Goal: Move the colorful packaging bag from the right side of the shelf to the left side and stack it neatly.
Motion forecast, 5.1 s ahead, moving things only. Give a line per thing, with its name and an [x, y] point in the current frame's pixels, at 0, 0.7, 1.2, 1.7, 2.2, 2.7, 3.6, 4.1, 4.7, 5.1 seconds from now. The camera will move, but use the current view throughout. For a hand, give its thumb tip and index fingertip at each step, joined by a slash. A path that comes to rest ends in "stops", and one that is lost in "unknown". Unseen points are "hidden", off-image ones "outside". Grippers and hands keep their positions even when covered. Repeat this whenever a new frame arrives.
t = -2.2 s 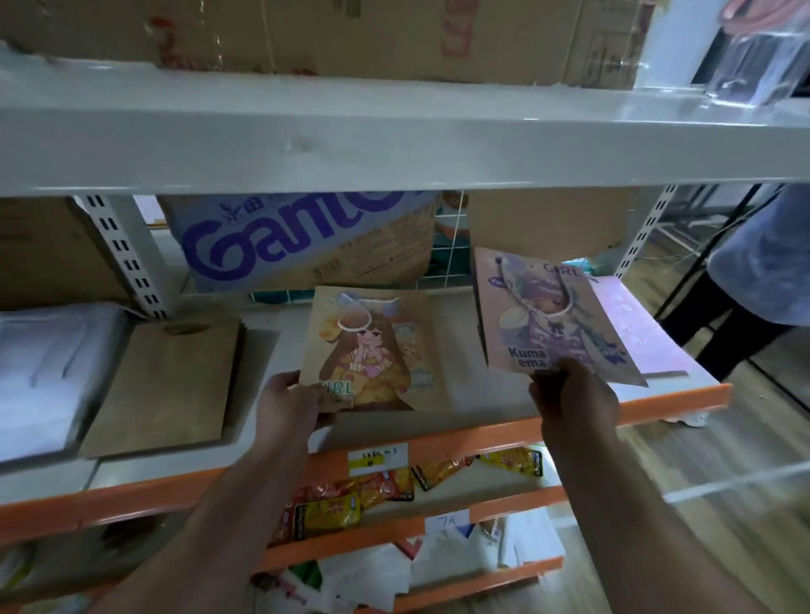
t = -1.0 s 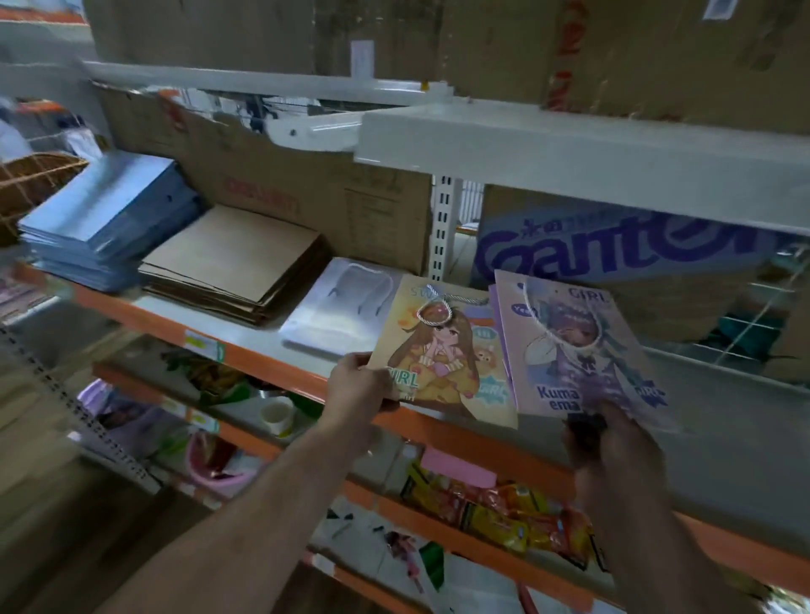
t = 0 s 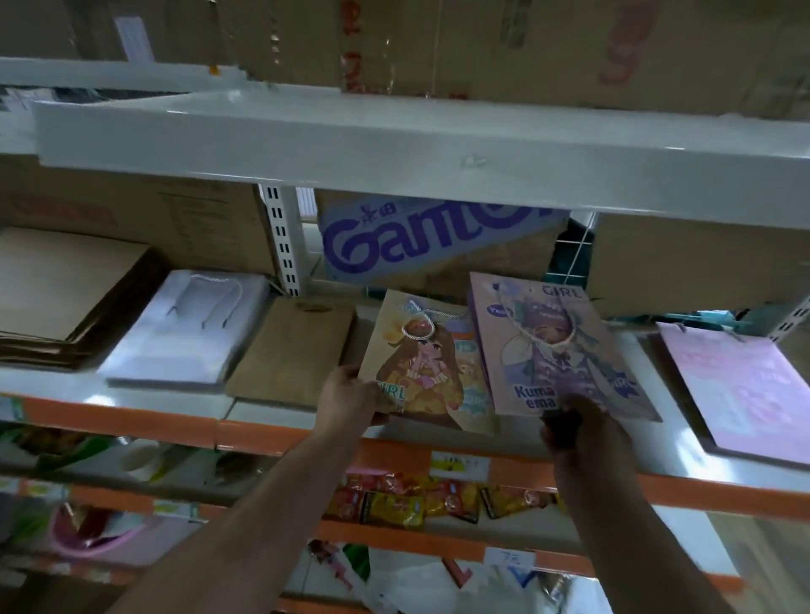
yellow cartoon girl gift bag: [425, 361] [434, 361] [389, 393] stops
purple cartoon girl gift bag: [554, 347] [536, 342] [453, 338] [431, 346] [429, 356] [440, 355] stops
pink gift bag with Chinese lettering: [744, 390] [744, 390] [744, 390] [744, 390] [744, 390] [744, 390] [744, 390] [735, 393] [600, 357] [549, 358]
left hand: [374, 388]/[365, 376] [442, 410]/[426, 388] [363, 430]/[342, 379] [353, 432]/[338, 380] [354, 432]/[343, 385] [394, 431]/[379, 381] [730, 461]/[687, 416] [739, 436]/[711, 435] [559, 402]/[562, 389] [501, 396]/[504, 378]
right hand: [561, 394]/[563, 391] [553, 388]/[554, 387] [453, 382]/[453, 384] [430, 408]/[421, 424] [393, 412]/[418, 382] [477, 416]/[484, 418] outside outside [696, 414]/[686, 409] [623, 412]/[615, 405]

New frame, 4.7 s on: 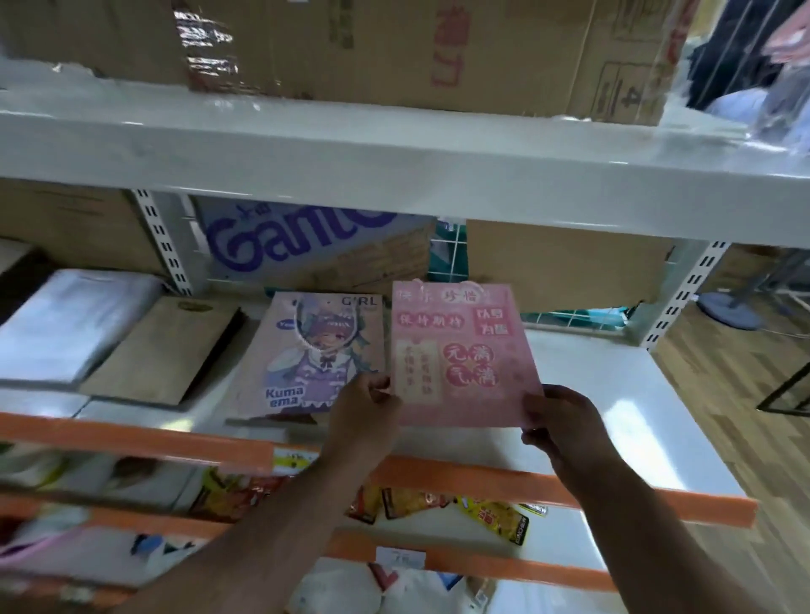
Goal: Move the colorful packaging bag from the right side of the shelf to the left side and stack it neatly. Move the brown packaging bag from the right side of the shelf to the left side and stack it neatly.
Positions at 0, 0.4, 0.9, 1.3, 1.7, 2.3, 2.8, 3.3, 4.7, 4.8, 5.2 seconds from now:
purple cartoon girl gift bag: [316, 354] [316, 354] [316, 354] [316, 354] [316, 354] [316, 354] [312, 352] [330, 364] [360, 364] [359, 364] [356, 351]
pink gift bag with Chinese lettering: [461, 353] [415, 355] [482, 371] [478, 373] [494, 376] [511, 373] stops
left hand: [393, 396]/[396, 383] [335, 390]/[342, 373] [434, 409]/[435, 386] [461, 430]/[451, 399] [470, 433]/[467, 401] [396, 422]/[395, 399] [270, 364]/[251, 358] [270, 383]/[263, 380] [316, 387]/[312, 373] [312, 379]/[310, 374] [305, 360]/[290, 333]
right hand: [527, 408]/[518, 403] [461, 406]/[454, 400] [538, 421]/[534, 425] [519, 418]/[531, 405] [529, 421]/[544, 420] [462, 399]/[465, 390] [350, 381]/[349, 394] [359, 400]/[379, 393] [384, 397]/[395, 387] [381, 396]/[393, 389] [355, 373]/[386, 358]

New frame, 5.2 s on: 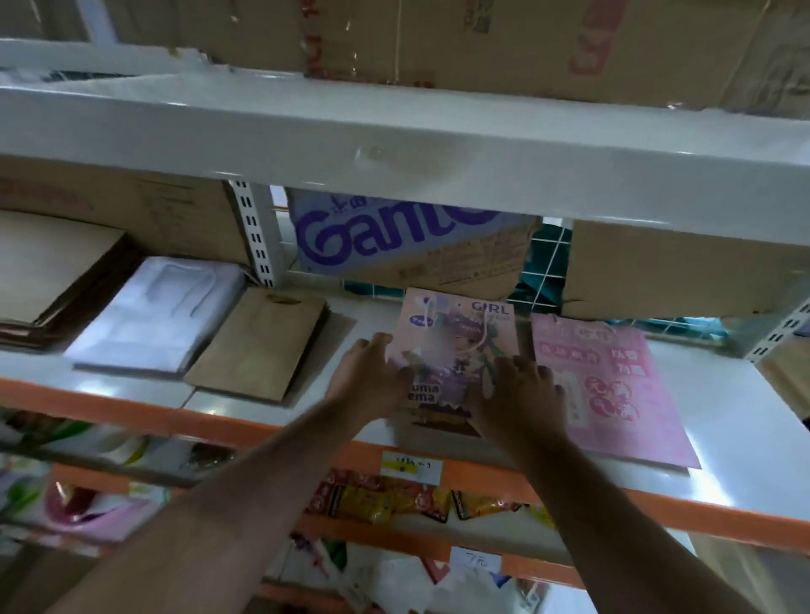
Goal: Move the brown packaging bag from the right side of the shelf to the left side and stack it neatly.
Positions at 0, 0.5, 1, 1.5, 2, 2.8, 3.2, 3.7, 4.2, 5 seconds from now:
stack of small brown paper bags: [259, 343] [259, 343] [273, 345] [283, 345] [304, 323] [303, 350] [309, 349] [323, 353] stops
stack of white rope-handled bags: [158, 314] [158, 314] [158, 314] [158, 314] [158, 314] [158, 314] [158, 314] [158, 314] [171, 322] [170, 295]
left hand: [413, 363]/[390, 333] [287, 353]/[278, 340] [237, 361]/[235, 356] [236, 349]/[232, 350] [229, 356]/[237, 322] [244, 367]/[252, 343] [245, 368]/[251, 343] [128, 334]/[134, 307] [86, 325]/[81, 319] [79, 308]/[79, 286]
right hand: [469, 380]/[494, 365] [319, 376]/[334, 358] [279, 351]/[300, 347] [288, 364]/[298, 351] [295, 354]/[307, 334] [295, 383]/[325, 356] [294, 380]/[326, 358] [176, 342]/[193, 328] [177, 347]/[193, 349] [162, 335]/[166, 328]

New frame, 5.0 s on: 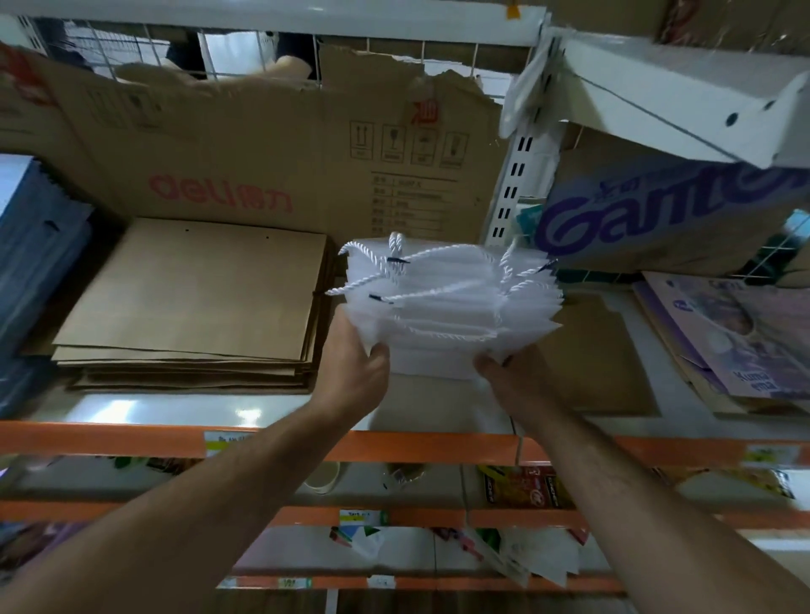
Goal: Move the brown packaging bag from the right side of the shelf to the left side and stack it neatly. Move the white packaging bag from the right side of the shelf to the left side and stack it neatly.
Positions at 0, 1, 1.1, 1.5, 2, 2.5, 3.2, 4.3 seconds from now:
stack of white rope-handled bags: [443, 308] [429, 340] [429, 342] [432, 340] [456, 339] stops
stack of large brown paper bags: [200, 297] [200, 297] [200, 297] [200, 297] [200, 297] [234, 301] [239, 304] [241, 277]
left hand: [382, 336]/[391, 311] [393, 360]/[365, 335] [398, 370]/[378, 339] [407, 364]/[383, 337] [308, 334]/[303, 321] [119, 293]/[88, 287] [131, 303]/[102, 285] [87, 273]/[135, 275]
right hand: [477, 356]/[484, 348] [472, 375]/[493, 345] [471, 376]/[488, 339] [469, 370]/[488, 334] [344, 337]/[361, 316] [277, 309]/[330, 306] [258, 315]/[288, 326] [265, 313]/[315, 278]

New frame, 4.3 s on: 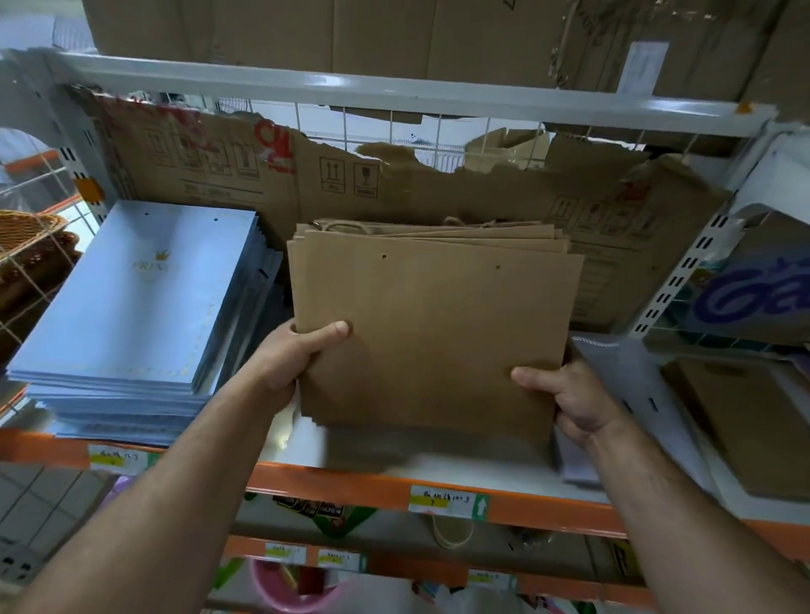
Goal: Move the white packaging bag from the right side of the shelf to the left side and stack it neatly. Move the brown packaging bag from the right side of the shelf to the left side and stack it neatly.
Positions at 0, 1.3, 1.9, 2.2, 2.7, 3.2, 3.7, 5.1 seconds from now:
stack of large brown paper bags: [433, 332] [429, 360] [421, 367] [423, 366] [428, 364] stops
stack of light blue Prince bags: [146, 304] [146, 304] [146, 304] [146, 304] [146, 304] [146, 304] [155, 307] [172, 292]
left hand: [354, 331]/[344, 325] [358, 368]/[340, 354] [355, 353]/[327, 361] [357, 351]/[330, 360] [363, 342]/[337, 325] [284, 360]/[269, 357] [77, 285]/[68, 315] [91, 326]/[141, 315]
right hand: [502, 377]/[511, 338] [502, 374]/[508, 359] [483, 371]/[506, 374] [484, 370]/[506, 373] [481, 358]/[503, 334] [347, 381]/[352, 356] [199, 316]/[249, 354] [189, 321]/[254, 304]

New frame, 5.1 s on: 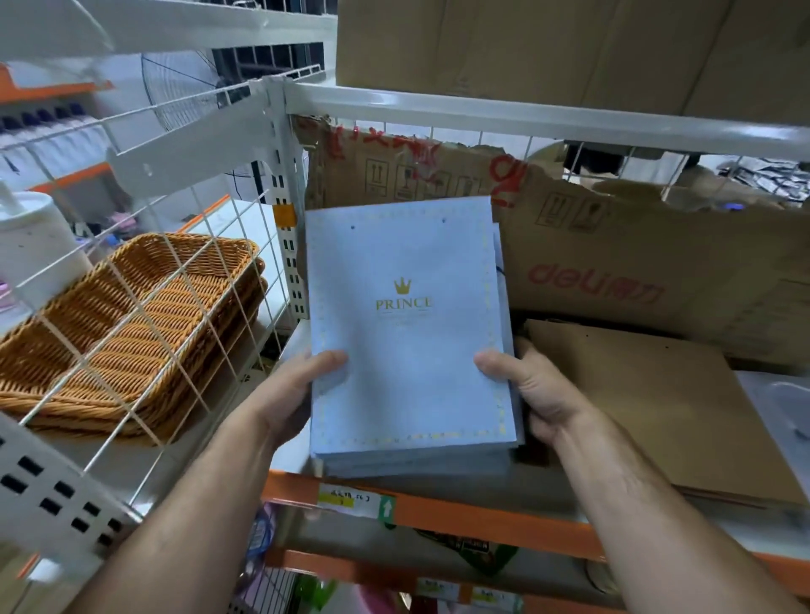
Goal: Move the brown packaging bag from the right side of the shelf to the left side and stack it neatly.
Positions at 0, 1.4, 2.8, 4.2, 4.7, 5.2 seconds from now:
stack of light blue Prince bags: [409, 329] [414, 365] [415, 357] [414, 349] [410, 345] [408, 344]
left hand: [353, 366]/[361, 349] [361, 409]/[380, 362] [374, 486]/[337, 336] [359, 446]/[342, 343] [344, 350]/[366, 365] [326, 327]/[362, 355]
right hand: [471, 367]/[472, 340] [475, 407]/[466, 354] [493, 350]/[518, 337] [475, 360]/[467, 372] [481, 346]/[443, 355] [483, 340]/[451, 344]

